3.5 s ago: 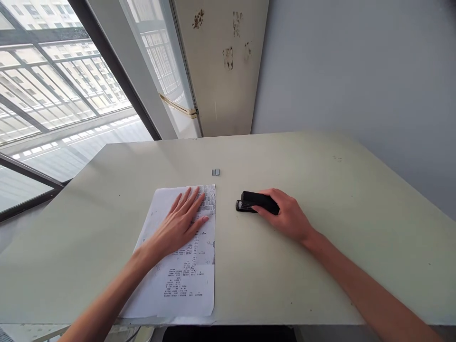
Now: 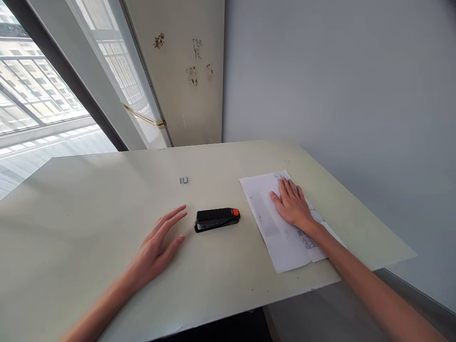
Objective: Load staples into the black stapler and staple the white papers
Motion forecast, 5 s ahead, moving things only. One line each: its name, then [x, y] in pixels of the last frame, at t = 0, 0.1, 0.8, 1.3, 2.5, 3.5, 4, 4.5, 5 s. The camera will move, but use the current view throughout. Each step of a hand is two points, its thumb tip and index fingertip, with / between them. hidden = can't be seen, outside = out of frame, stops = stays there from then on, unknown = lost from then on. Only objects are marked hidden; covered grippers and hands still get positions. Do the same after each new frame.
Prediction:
white printed papers: [286, 220] [283, 217] [272, 208] stops
black stapler with red button: [217, 219] [217, 219] [196, 212] [197, 208] [192, 226] [196, 209] [150, 187] [153, 184] [153, 184]
silver staple strip: hidden hidden hidden hidden [173, 214] [158, 213] [151, 212] [172, 216] [300, 189]
left hand: [181, 237]/[188, 214] [181, 231]/[187, 210] [176, 197]/[184, 205] [167, 193]/[177, 199] [165, 201]/[172, 200] [158, 201]/[160, 205] [138, 201]/[144, 205] [153, 201]/[173, 198] [174, 208]/[192, 212]
right hand: [272, 194]/[278, 180] [269, 190]/[277, 178] [208, 219]/[200, 209] [222, 196]/[216, 197] [198, 216]/[197, 225] [199, 212]/[201, 201] [152, 192]/[155, 182] [166, 221]/[167, 216] [294, 193]/[298, 195]

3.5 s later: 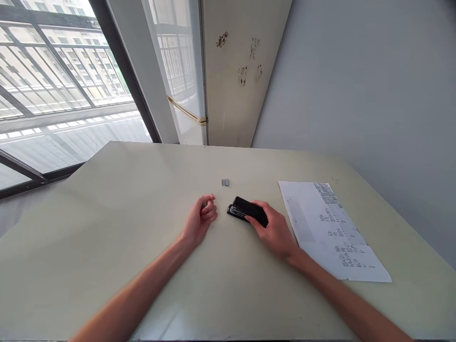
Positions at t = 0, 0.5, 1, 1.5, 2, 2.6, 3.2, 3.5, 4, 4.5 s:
white printed papers: [328, 228] [328, 228] [328, 228] [328, 228] [328, 228] [328, 228] [316, 227] [302, 230] [269, 252] [225, 264]
black stapler with red button: [247, 212] [199, 180] [203, 178] stops
silver staple strip: [205, 207] [198, 205] [217, 213] [353, 210] [366, 220] stops
left hand: [213, 198]/[213, 201] [194, 193]/[198, 198] [209, 197]/[227, 197] [230, 208]/[246, 215] [228, 204]/[236, 210] [213, 202]/[214, 195] [214, 207]/[220, 200] [215, 209]/[220, 201] [216, 207]/[220, 197] [209, 223]/[211, 205]
right hand: [248, 215]/[249, 204] [199, 186]/[202, 175] [218, 218]/[218, 213] [352, 215]/[353, 217] [375, 240]/[377, 234] [367, 247]/[365, 241] [340, 254]/[339, 231] [328, 262]/[328, 236] [299, 281]/[298, 250] [266, 296]/[263, 257]

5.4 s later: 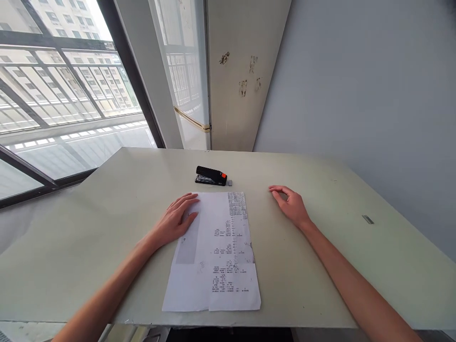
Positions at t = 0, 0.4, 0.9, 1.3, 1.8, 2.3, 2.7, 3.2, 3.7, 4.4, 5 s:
black stapler with red button: [211, 177] [211, 177] [213, 175] [208, 176] [243, 199] [288, 224] [284, 225] [282, 226] [287, 218] stops
silver staple strip: [228, 182] [228, 182] [228, 182] [228, 182] [228, 182] [228, 182] [228, 182] [228, 182] [228, 182] [224, 180] [215, 179]
left hand: [197, 214]/[200, 202] [194, 206]/[194, 195] [213, 177]/[212, 166] [212, 177]/[205, 172] [250, 201]/[238, 194] [296, 229]/[285, 220] [273, 238]/[272, 216] [268, 229]/[266, 226] [257, 221]/[254, 218] [228, 182]/[225, 181] [217, 180]/[215, 176]
right hand: [274, 191]/[269, 192] [274, 191]/[268, 192] [275, 191]/[268, 193] [274, 192]/[268, 194] [275, 191]/[269, 193] [300, 203]/[291, 202] [294, 204]/[286, 205] [288, 213]/[283, 209] [286, 224]/[285, 214] stops

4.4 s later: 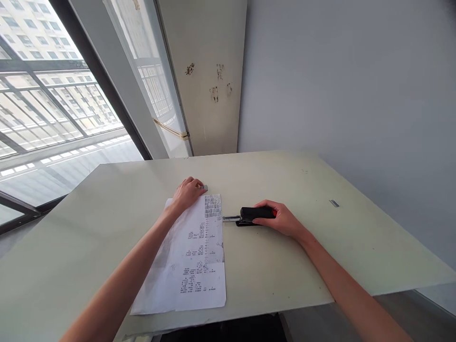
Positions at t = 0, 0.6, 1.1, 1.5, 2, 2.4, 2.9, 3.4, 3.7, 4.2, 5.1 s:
white printed papers: [185, 251] [185, 251] [185, 251] [185, 251] [185, 251] [185, 251] [185, 251] [185, 251] [185, 251] [185, 251] [184, 266]
black stapler with red button: [256, 216] [256, 216] [256, 215] [256, 216] [257, 216] [257, 216] [257, 215] [258, 221] [260, 226] [261, 223] [254, 229]
silver staple strip: [202, 187] [193, 187] [191, 182] [208, 195] [229, 219] [230, 218] [230, 218] [234, 229] hidden hidden hidden
left hand: [205, 189]/[203, 187] [193, 188]/[192, 184] [191, 182]/[191, 184] [207, 195]/[209, 193] [229, 217]/[231, 217] [229, 217]/[231, 217] [230, 218]/[231, 217] [230, 234]/[230, 231] [246, 243]/[242, 235] [254, 235]/[248, 227] [196, 201]/[194, 207]
right hand: [253, 221]/[254, 212] [253, 221]/[254, 212] [253, 221]/[253, 212] [253, 221]/[253, 213] [254, 221]/[254, 213] [254, 220]/[254, 213] [254, 220]/[254, 213] [259, 210]/[254, 213] [264, 201]/[256, 212] [266, 198]/[257, 208] [251, 237]/[251, 227]

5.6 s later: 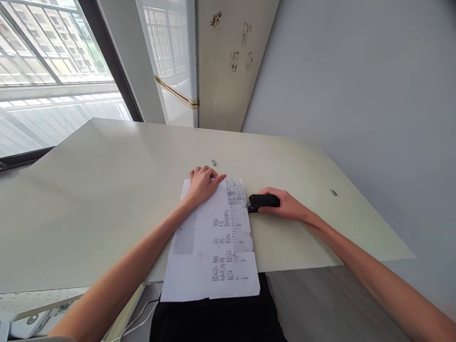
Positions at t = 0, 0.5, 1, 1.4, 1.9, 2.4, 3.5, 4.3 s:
white printed papers: [213, 236] [215, 239] [220, 244] [223, 245] [225, 246] [224, 246] [190, 242] [175, 214]
black stapler with red button: [263, 202] [262, 204] [253, 203] [252, 205] [252, 205] [247, 208] [260, 205] [254, 186]
left hand: [223, 175]/[216, 182] [235, 220]/[241, 210] [242, 236]/[253, 220] [244, 236]/[253, 220] [245, 236]/[253, 220] [245, 238]/[252, 220] [209, 233]/[219, 214] [166, 181]/[161, 170]
right hand: [259, 210]/[257, 201] [263, 180]/[253, 189] [246, 183]/[239, 185] [244, 186]/[239, 186] [244, 187]/[240, 186] [242, 192]/[238, 183] [263, 209]/[261, 198] [255, 190]/[255, 185]

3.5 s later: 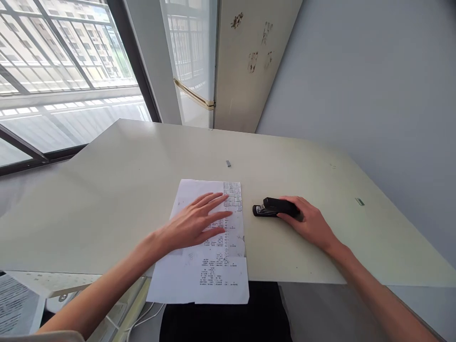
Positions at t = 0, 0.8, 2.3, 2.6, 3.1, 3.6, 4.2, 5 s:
white printed papers: [204, 239] [190, 210] [185, 208] [197, 209] [174, 200] [280, 153] [324, 190] [315, 195]
black stapler with red button: [276, 208] [271, 188] [269, 195] [270, 195] [266, 197] [257, 203] [257, 201] [254, 207]
left hand: [223, 232]/[234, 214] [183, 177]/[178, 167] [179, 174]/[165, 179] [186, 179]/[170, 183] [167, 162]/[154, 155] [255, 137]/[251, 136] [304, 164]/[293, 162] [245, 212]/[244, 196]
right hand: [279, 212]/[277, 201] [272, 192]/[271, 187] [271, 199]/[268, 193] [271, 200]/[269, 193] [267, 203]/[264, 195] [259, 210]/[258, 200] [257, 208]/[258, 200] [291, 205]/[287, 189]

